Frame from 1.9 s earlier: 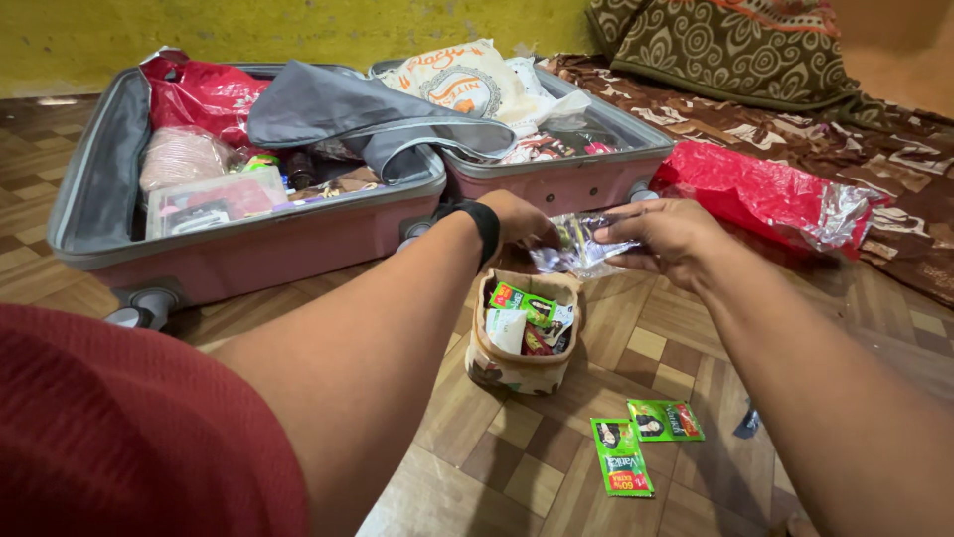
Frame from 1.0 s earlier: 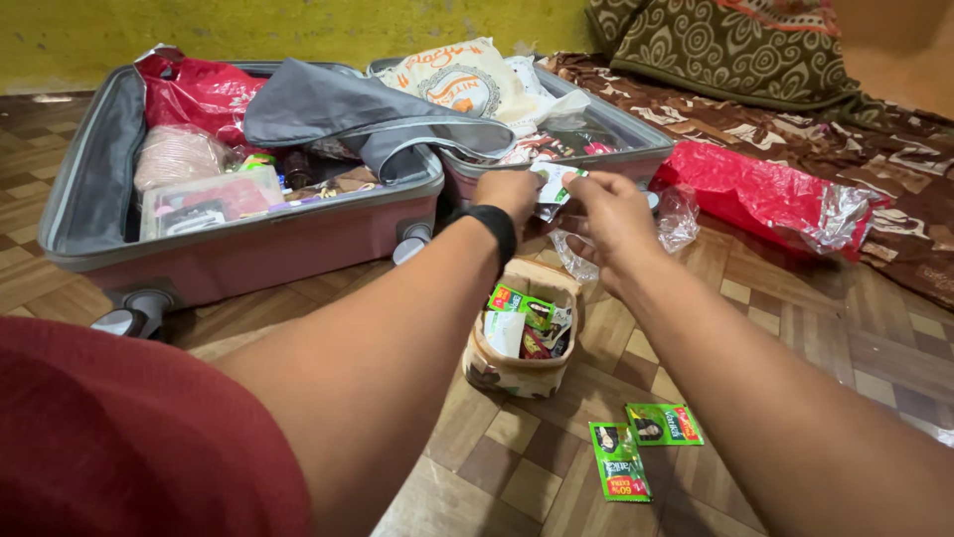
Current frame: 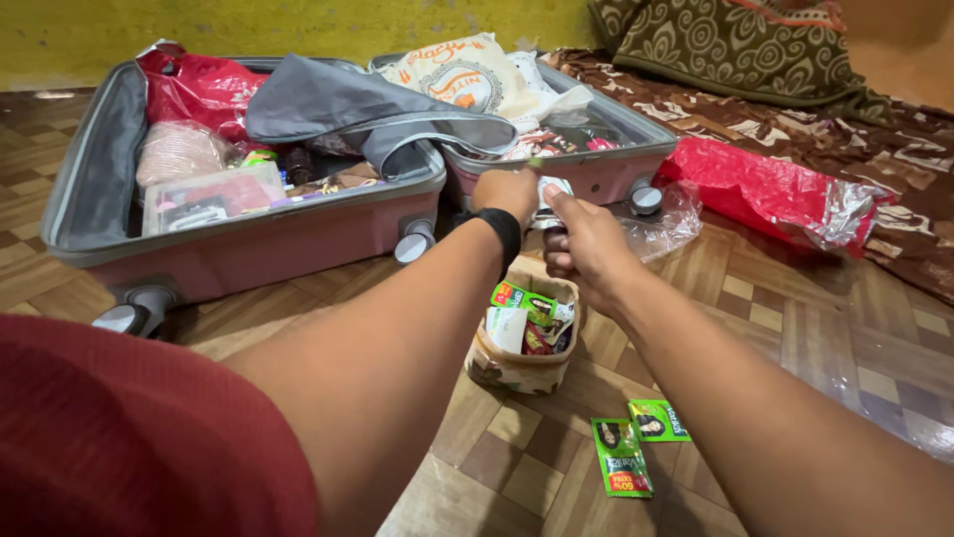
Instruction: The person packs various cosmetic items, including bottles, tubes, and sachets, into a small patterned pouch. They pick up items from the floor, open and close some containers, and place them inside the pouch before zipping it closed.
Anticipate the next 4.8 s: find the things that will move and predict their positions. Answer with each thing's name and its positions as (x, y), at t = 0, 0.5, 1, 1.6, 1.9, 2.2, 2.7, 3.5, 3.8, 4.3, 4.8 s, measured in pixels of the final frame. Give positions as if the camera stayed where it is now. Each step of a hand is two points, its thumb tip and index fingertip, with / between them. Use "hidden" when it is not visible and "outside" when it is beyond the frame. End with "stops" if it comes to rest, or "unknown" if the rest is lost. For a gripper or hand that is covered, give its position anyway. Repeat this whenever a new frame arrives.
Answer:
strip of white sachets: (552, 201) (538, 229) (531, 292) (519, 279) (542, 246) (568, 205) (566, 165) (544, 195) (561, 177) (571, 192) (590, 167)
left hand: (529, 171)/(519, 187) (520, 203)/(520, 216) (498, 267)/(487, 282) (495, 248)/(494, 266) (509, 209)/(514, 228) (543, 185)/(538, 194) (542, 132)/(542, 141) (547, 165)/(546, 171) (550, 160)/(545, 172) (565, 176)/(561, 183) (576, 158)/(553, 182)
right hand: (548, 187)/(550, 216) (549, 218)/(547, 226) (546, 295)/(544, 270) (532, 284)/(535, 263) (556, 237)/(558, 233) (586, 191)/(586, 193) (620, 124)/(548, 157) (590, 193)/(595, 175) (596, 176)/(593, 179) (622, 164)/(616, 178) (610, 168)/(607, 176)

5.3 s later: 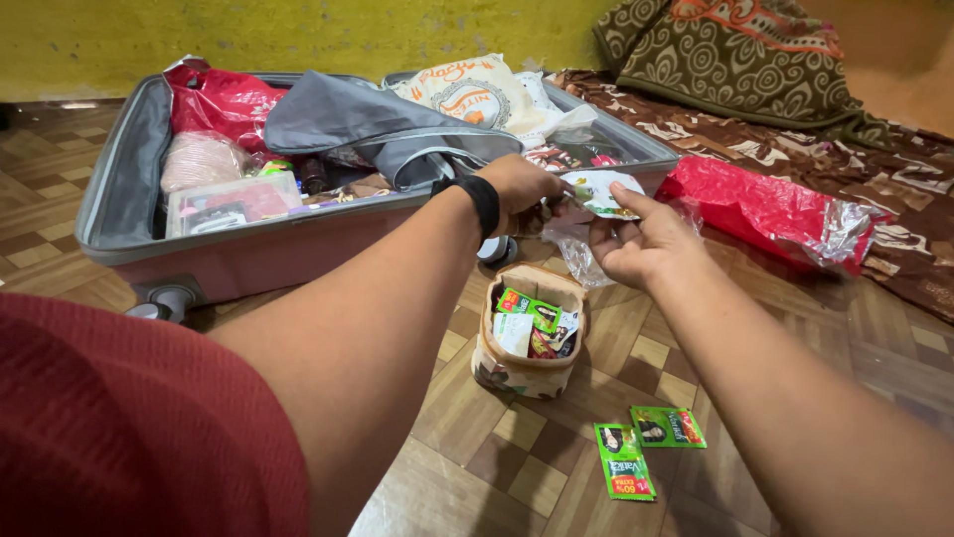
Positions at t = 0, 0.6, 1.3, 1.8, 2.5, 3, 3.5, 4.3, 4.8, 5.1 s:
strip of white sachets: (599, 194) (600, 180) (588, 180) (591, 189) (573, 216) (556, 317) (548, 335) stops
left hand: (574, 187)/(566, 199) (568, 190)/(561, 194) (563, 164)/(558, 187) (585, 167)/(585, 178) (556, 221)/(552, 218) (540, 281)/(535, 288) (533, 268)/(531, 277) (538, 286)/(537, 294) (594, 298)/(602, 307) (582, 302)/(597, 301)
right hand: (617, 186)/(615, 192) (594, 186)/(586, 196) (630, 193)/(626, 202) (617, 188)/(597, 214) (589, 226)/(600, 213) (577, 315)/(574, 290) (562, 348)/(572, 319) (555, 356)/(555, 326) (644, 412)/(645, 380) (637, 398)/(643, 392)

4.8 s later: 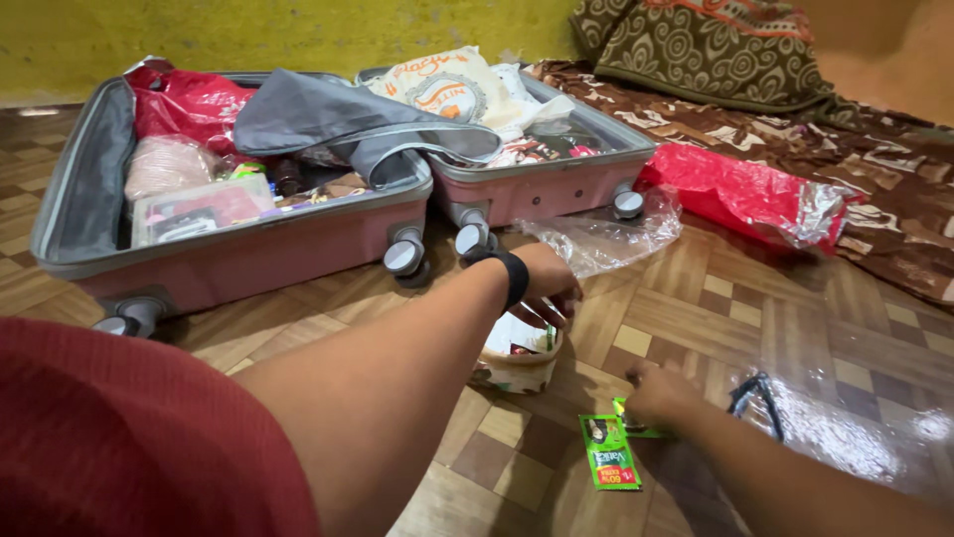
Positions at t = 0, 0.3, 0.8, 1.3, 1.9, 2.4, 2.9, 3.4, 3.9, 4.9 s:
strip of white sachets: (525, 333) (527, 331) (512, 336) (491, 329) stops
green shampoo sachet: (641, 421) (643, 404) (571, 449) (559, 226) (591, 227) (513, 306) (502, 315) (503, 308) (502, 312) (510, 310)
green shampoo sachet: (610, 452) (610, 452) (566, 457) (551, 249) (512, 210) (490, 307) (486, 314) (488, 313) (488, 319) (494, 321)
left hand: (573, 290)/(581, 298) (561, 294)/(576, 293) (544, 281)/(553, 287) (541, 218)/(551, 231) (505, 204)/(509, 216) (482, 298)/(473, 312) (472, 338)/(466, 317) (487, 331)/(483, 298) (483, 337)/(487, 299) (486, 346)/(489, 303)
right hand: (629, 400)/(628, 369) (621, 387)/(627, 381) (561, 437)/(570, 437) (586, 208)/(588, 211) (605, 231)/(599, 228) (523, 310)/(536, 281) (515, 336)/(516, 300) (511, 330)/(515, 297) (520, 312)/(509, 306) (523, 334)/(509, 318)

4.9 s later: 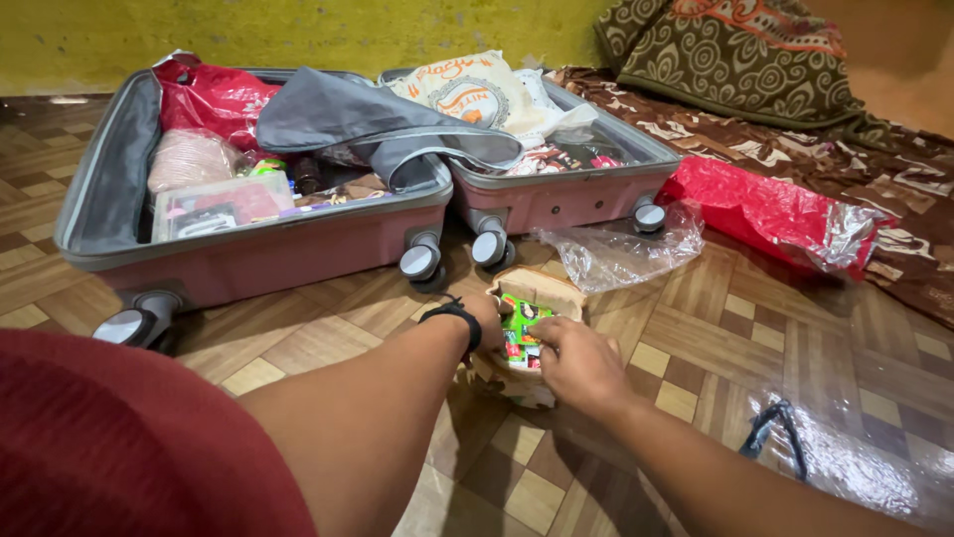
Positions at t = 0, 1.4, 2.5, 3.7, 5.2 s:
green shampoo sachet: (535, 322) (522, 351) hidden hidden hidden
green shampoo sachet: (516, 331) (480, 349) hidden hidden hidden
small patterned pouch: (522, 348) (504, 366) (507, 383) (524, 358) (520, 370)
left hand: (506, 356)/(511, 312) (442, 333)/(446, 342) (542, 386)/(525, 348) (555, 379)/(520, 302) (483, 335)/(485, 324)
right hand: (547, 348)/(533, 330) (577, 300)/(567, 308) (566, 332)/(561, 329) (591, 336)/(592, 337) (601, 350)/(596, 358)

